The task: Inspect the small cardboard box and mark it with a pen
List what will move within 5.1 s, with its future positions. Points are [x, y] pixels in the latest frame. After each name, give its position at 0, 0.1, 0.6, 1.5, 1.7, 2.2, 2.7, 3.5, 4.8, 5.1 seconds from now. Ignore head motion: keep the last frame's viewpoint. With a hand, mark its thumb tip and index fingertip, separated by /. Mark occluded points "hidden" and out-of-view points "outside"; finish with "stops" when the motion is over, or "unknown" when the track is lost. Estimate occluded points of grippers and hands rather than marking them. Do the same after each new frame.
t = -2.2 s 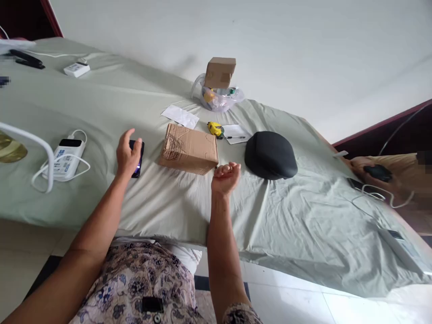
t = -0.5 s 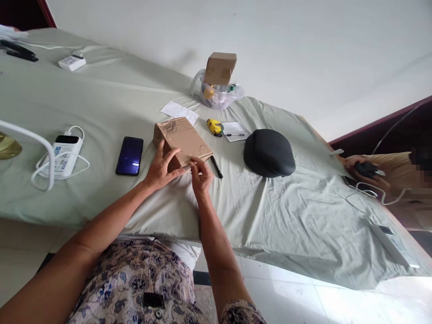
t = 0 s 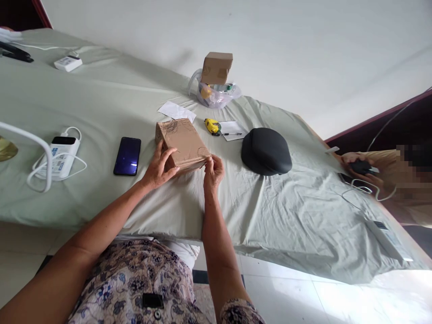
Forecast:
taped cardboard box with scribbles: [182, 145] [182, 145] [177, 139] [183, 142] [182, 140] [178, 137] [180, 140] [183, 142] [192, 148] [187, 146]
left hand: [179, 168]/[175, 150] [180, 168]/[174, 150] [163, 152]/[158, 137] [169, 154]/[160, 146] [165, 150]/[157, 145] [161, 148]/[158, 151] [179, 166]/[152, 140] [169, 157]/[162, 144] [178, 171]/[161, 137] [175, 162]/[159, 137]
right hand: [210, 156]/[207, 157] [210, 156]/[206, 157] [204, 157]/[201, 157] [194, 163]/[210, 147] [176, 165]/[208, 147] [174, 166]/[187, 149] [170, 171]/[176, 157] [191, 162]/[196, 155] [192, 163]/[224, 150] [187, 163]/[216, 150]

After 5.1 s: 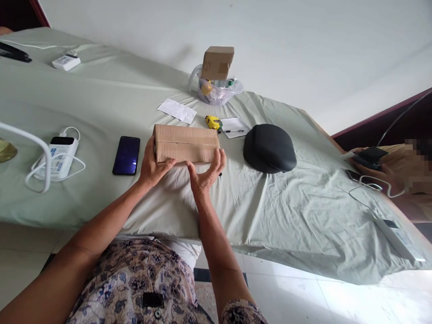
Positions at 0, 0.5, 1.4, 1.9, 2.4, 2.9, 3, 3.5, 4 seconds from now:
left hand: [174, 161]/[157, 136] [160, 148]/[157, 138] [172, 159]/[149, 139] [153, 146]/[151, 144] [156, 152]/[154, 149] [161, 158]/[153, 146] [164, 157]/[152, 142] [170, 158]/[149, 136] [160, 151]/[150, 136]
right hand: [186, 162]/[216, 148] [214, 157]/[212, 156] [185, 159]/[210, 149] [213, 158]/[215, 152] [205, 159]/[203, 158] [198, 164]/[199, 160] [200, 161]/[203, 156] [191, 162]/[215, 152] [209, 160]/[210, 155]

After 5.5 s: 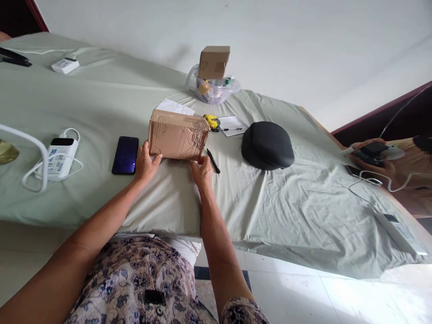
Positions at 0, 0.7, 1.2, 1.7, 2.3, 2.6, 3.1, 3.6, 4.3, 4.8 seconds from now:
left hand: [160, 156]/[148, 141] [160, 150]/[146, 136] [155, 148]/[149, 138] [157, 152]/[152, 149] [164, 159]/[149, 140] [161, 153]/[146, 136] [156, 149]/[147, 135] [155, 147]/[148, 138] [170, 158]/[160, 136] [181, 165]/[180, 149]
right hand: [191, 161]/[197, 161] [197, 155]/[201, 156] [201, 156]/[203, 155] [195, 165]/[197, 164] [186, 160]/[202, 155] [199, 157]/[205, 151] [212, 157]/[212, 155] [211, 156]/[209, 156] [190, 161]/[196, 155] [185, 161]/[188, 157]

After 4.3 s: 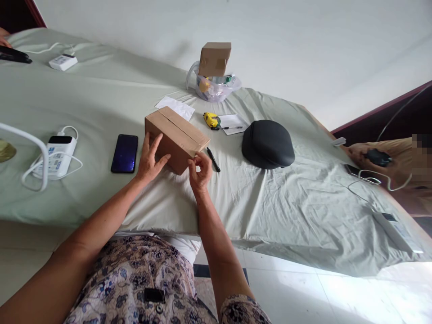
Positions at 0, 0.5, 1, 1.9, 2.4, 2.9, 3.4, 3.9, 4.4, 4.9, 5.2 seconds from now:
taped cardboard box with scribbles: [176, 139] [177, 136] [180, 136] [170, 130] [168, 127] [171, 129] [174, 132] [179, 137] stops
left hand: [170, 157]/[160, 135] [181, 164]/[180, 147] [182, 170]/[180, 156] [171, 160]/[160, 142] [168, 156]/[155, 138] [175, 160]/[160, 142] [169, 156]/[158, 143] [160, 161]/[159, 157] stops
right hand: [190, 160]/[196, 154] [184, 160]/[187, 156] [210, 153]/[211, 151] [198, 152]/[200, 150] [180, 158]/[182, 155] [177, 159]/[185, 155] [192, 153]/[191, 151] [187, 161]/[190, 160] [188, 155]/[197, 145] stops

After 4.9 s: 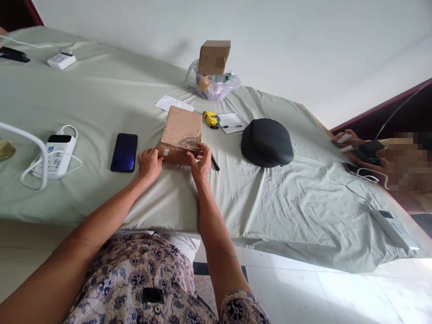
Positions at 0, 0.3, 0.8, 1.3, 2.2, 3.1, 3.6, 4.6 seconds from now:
thick black marker pen: [215, 163] [215, 163] [215, 163] [215, 163] [211, 157] [214, 145] [186, 161] [214, 162]
left hand: [160, 159]/[160, 157] [160, 159]/[160, 157] [168, 149]/[158, 152] [171, 151]/[160, 151] [163, 151]/[159, 154] [161, 157]/[161, 151] [161, 157]/[160, 153] [156, 158]/[160, 147]
right hand: [188, 151]/[196, 146] [188, 150]/[196, 147] [185, 149]/[196, 147] [180, 150]/[194, 147] [213, 163]/[212, 155] [209, 154]/[213, 144] [176, 163]/[173, 160] [205, 159]/[202, 157]

